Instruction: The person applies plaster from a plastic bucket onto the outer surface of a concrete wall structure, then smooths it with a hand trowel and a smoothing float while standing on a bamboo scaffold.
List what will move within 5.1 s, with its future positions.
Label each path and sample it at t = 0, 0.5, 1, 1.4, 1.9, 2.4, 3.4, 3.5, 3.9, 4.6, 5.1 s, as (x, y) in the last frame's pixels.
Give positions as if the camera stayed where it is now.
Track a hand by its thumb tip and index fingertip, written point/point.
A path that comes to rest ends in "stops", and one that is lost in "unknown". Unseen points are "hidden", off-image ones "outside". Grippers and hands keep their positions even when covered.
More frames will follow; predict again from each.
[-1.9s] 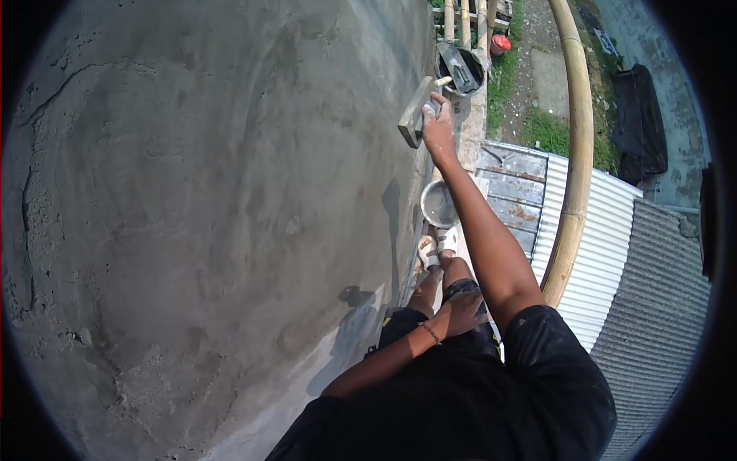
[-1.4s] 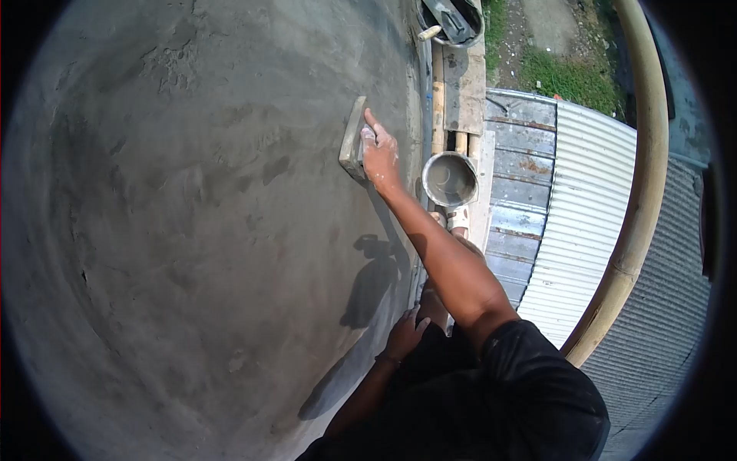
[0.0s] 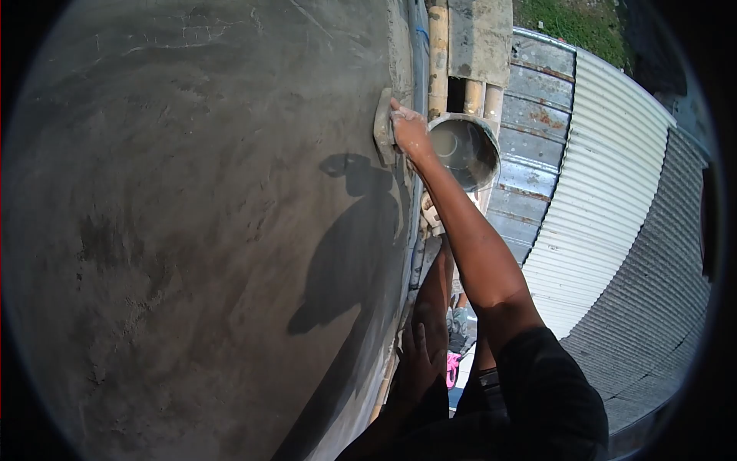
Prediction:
rectangular plastering float: (385, 127) (381, 137) (386, 117) (388, 108) (388, 118) (375, 164) (381, 116) (369, 154) (369, 158) (373, 147) (379, 155)
right hand: (395, 112)/(392, 100) (394, 122)/(390, 114) (394, 101)/(387, 96) (395, 91)/(390, 89) (396, 105)/(385, 105) (386, 144)/(385, 122) (392, 100)/(386, 92) (384, 136)/(382, 120) (385, 136)/(382, 118) (385, 133)/(382, 119) (393, 138)/(390, 124)

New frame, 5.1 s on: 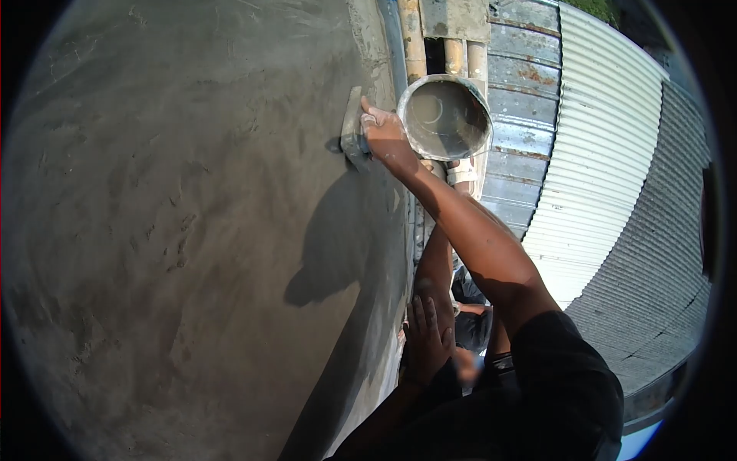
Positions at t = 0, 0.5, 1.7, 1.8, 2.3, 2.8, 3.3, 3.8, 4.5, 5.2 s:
rectangular plastering float: (354, 130) (362, 88) (347, 94) (349, 56) (327, 95) (323, 143) (288, 83) (285, 265) (441, 122) (274, 192)
left hand: (450, 329)/(428, 299) (452, 327)/(432, 298) (449, 323)/(430, 291) (451, 326)/(432, 295) (456, 324)/(438, 293) (457, 325)/(441, 294) (456, 324)/(444, 295) (449, 328)/(439, 296) (444, 321)/(427, 291) (450, 324)/(438, 295)
right hand: (367, 109)/(362, 95) (370, 74)/(364, 64) (356, 76)/(353, 59) (357, 47)/(355, 34) (343, 84)/(340, 60) (342, 128)/(335, 95) (311, 69)/(312, 26) (312, 261)/(279, 211) (447, 109)/(445, 99) (309, 204)/(280, 150)

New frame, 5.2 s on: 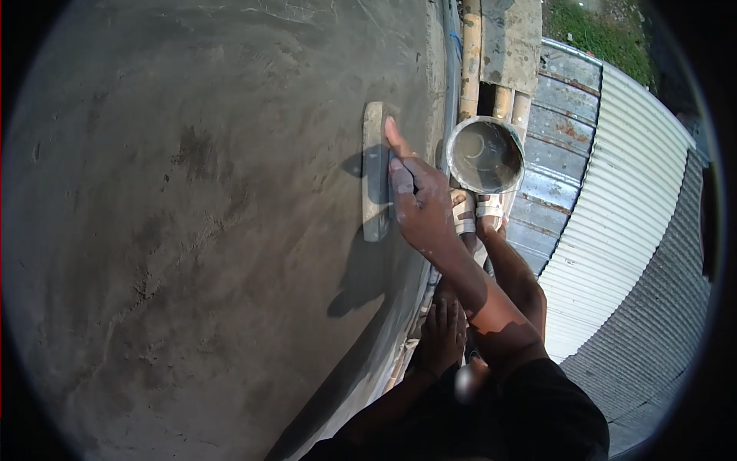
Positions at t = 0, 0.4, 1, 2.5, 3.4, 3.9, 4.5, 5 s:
rectangular plastering float: (375, 171) (373, 160) (367, 209) (391, 124) (380, 198) (412, 107) (483, 160) (419, 148)
left hand: (459, 332)/(454, 304) (461, 333)/(457, 306) (465, 334)/(459, 309) (465, 333)/(461, 308) (474, 338)/(467, 308) (464, 333)/(462, 302) (451, 329)/(443, 298) (456, 330)/(450, 299)
right hand: (397, 185)/(388, 143) (400, 149)/(394, 106) (386, 200)/(386, 151) (410, 113)/(409, 83) (398, 188)/(394, 149) (428, 99)/(423, 83) (493, 147)/(494, 148) (431, 142)/(425, 117)

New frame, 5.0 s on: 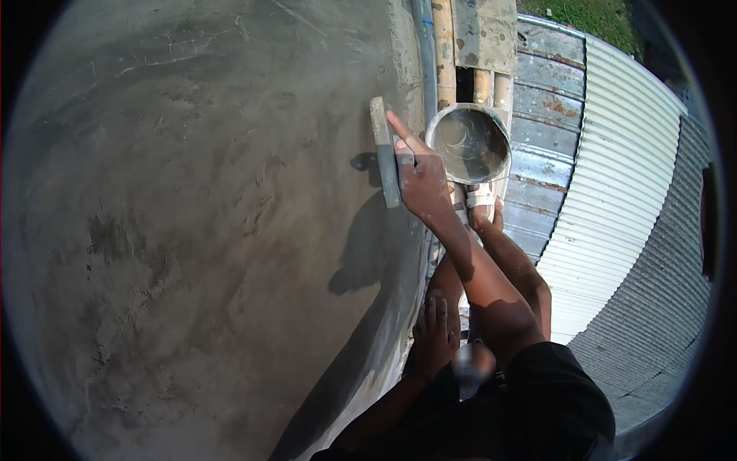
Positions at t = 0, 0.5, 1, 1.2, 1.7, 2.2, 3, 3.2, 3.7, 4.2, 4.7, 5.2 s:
rectangular plastering float: (385, 152) (368, 141) (380, 116) (374, 135) (369, 155) (358, 152) (376, 115) (366, 135) (353, 146) (325, 185) (314, 192) (328, 250)
left hand: (451, 332)/(442, 300) (455, 331)/(448, 299) (460, 332)/(454, 303) (461, 330)/(456, 305) (462, 330)/(460, 303) (462, 331)/(458, 306) (459, 331)/(455, 304) (459, 330)/(456, 301) (460, 331)/(456, 304) (461, 333)/(454, 315) stops
right hand: (396, 144)/(388, 116) (383, 134)/(378, 110) (391, 109)/(387, 87) (388, 126)/(383, 100) (386, 141)/(378, 114) (379, 135)/(375, 111) (389, 98)/(387, 79) (386, 118)/(383, 96) (368, 142)/(363, 108) (343, 189)/(335, 140) (349, 161)/(340, 118) (342, 249)/(324, 214)

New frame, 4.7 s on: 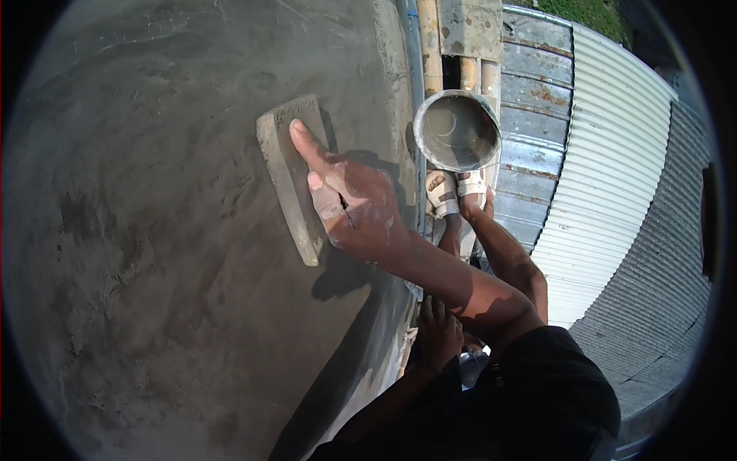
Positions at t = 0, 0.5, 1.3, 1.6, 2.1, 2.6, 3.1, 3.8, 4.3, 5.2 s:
rectangular plastering float: (297, 175) (314, 236) (305, 236) (274, 289) (275, 319) (462, 140) (470, 145) (292, 179) (299, 192) (103, 405)
right hand: (332, 142)/(322, 99) (329, 234)/(308, 198) (322, 235)/(303, 192) (315, 273)/(287, 247) (306, 323)/(266, 329) (467, 124)/(469, 126) (477, 137)/(473, 123) (300, 182)/(292, 134) (321, 159)/(313, 122) unknown

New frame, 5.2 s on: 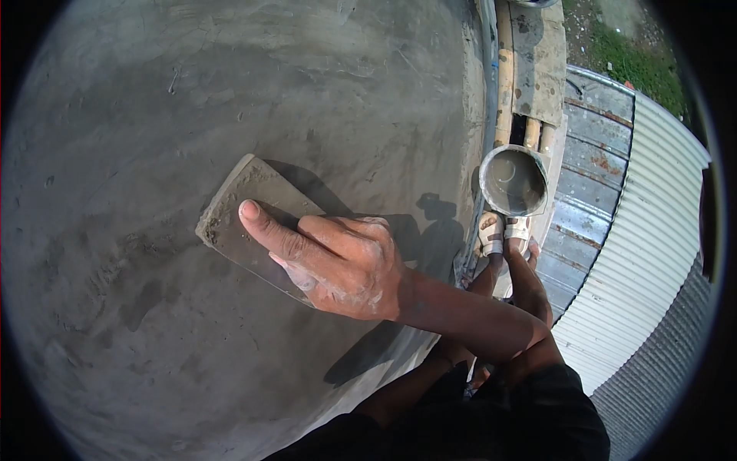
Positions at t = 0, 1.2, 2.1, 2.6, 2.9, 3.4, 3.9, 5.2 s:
rectangular plastering float: (274, 234) (566, 209) hidden hidden hidden hidden hidden hidden
round cement-stained plastic bucket with wire handle: (514, 181) (514, 181) (526, 195) (630, 205) hidden hidden hidden hidden
left hand: (477, 335)/(475, 317) (544, 214)/(556, 203) (570, 201)/(527, 158) unknown
right hand: (292, 247)/(251, 208) (574, 205)/(576, 187) unknown

